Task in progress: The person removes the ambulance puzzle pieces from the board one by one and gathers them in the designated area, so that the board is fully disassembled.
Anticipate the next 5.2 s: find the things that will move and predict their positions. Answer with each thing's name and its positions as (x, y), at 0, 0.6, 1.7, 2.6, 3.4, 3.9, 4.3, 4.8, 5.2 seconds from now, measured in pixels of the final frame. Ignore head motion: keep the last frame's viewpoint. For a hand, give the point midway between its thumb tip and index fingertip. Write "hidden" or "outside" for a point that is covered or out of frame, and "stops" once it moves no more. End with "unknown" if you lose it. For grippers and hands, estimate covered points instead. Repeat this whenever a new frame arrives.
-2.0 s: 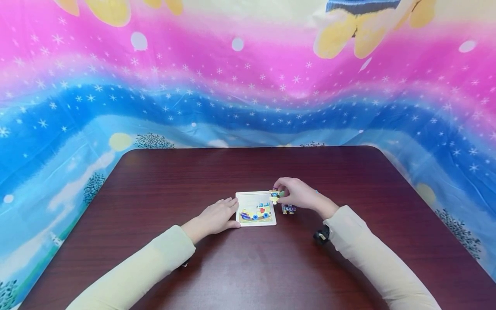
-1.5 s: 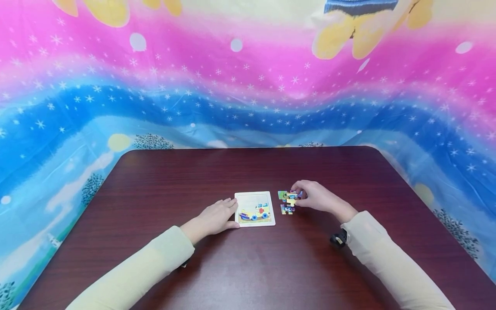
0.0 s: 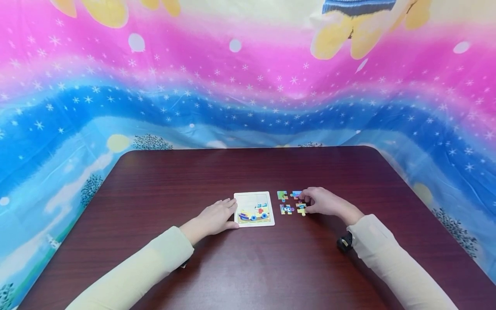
puzzle piece with red cross: (261, 208) (261, 208) (262, 208) (262, 208) (261, 207) (266, 203) (277, 199) (296, 199) (310, 203)
right hand: (305, 205) (286, 198) (266, 210) (265, 210) (266, 208) (271, 203) (282, 199) (303, 199) (316, 203)

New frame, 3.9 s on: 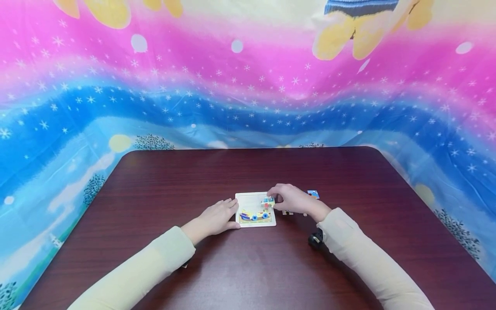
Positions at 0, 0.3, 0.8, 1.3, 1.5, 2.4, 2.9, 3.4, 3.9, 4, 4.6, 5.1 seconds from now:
puzzle piece with red cross: (267, 203) (278, 199) (298, 199) (311, 203) (315, 207) stops
right hand: (272, 203) (283, 199) (304, 200) (317, 203) (321, 207) (321, 207) (297, 197) (267, 202) (251, 213) (250, 214) (249, 217) (250, 218)

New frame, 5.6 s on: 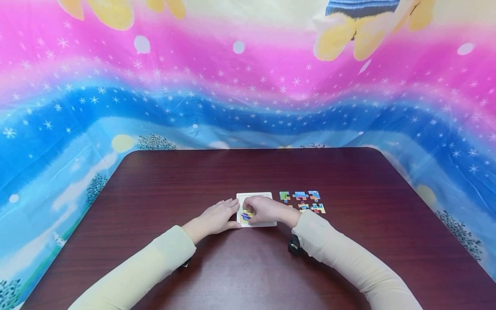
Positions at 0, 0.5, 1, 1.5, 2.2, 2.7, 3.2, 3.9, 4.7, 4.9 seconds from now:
yellow corner puzzle piece with purple streak: (246, 216) (246, 216) (246, 214) (261, 209) (286, 219) (291, 224) stops
right hand: (251, 218) (251, 217) (250, 216) (263, 211) (289, 220) (295, 226) (295, 226) (278, 218) (258, 220) (258, 220)

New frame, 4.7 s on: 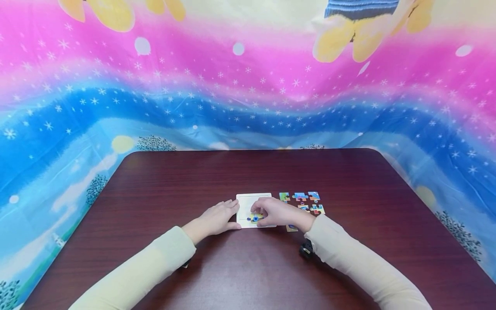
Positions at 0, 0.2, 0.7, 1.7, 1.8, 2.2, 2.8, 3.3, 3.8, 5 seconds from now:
edge puzzle piece with blue wheel: (256, 219) (256, 219) (256, 218) (255, 217) (255, 217) (256, 216) (271, 212) (292, 215) (307, 222) (308, 225)
right hand: (257, 221) (258, 221) (258, 221) (258, 221) (258, 221) (260, 217) (274, 214) (296, 216) (310, 222) (307, 220)

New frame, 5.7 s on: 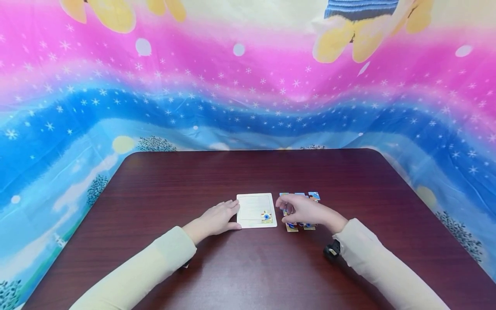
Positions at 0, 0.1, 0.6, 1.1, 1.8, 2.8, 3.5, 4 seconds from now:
corner puzzle piece with blue wheel: (267, 217) (267, 217) (267, 218) (266, 217) (267, 216) (275, 210) (301, 208) (321, 216)
right hand: (283, 216) (280, 216) (271, 220) (269, 219) (270, 219) (277, 211) (304, 210) (323, 216)

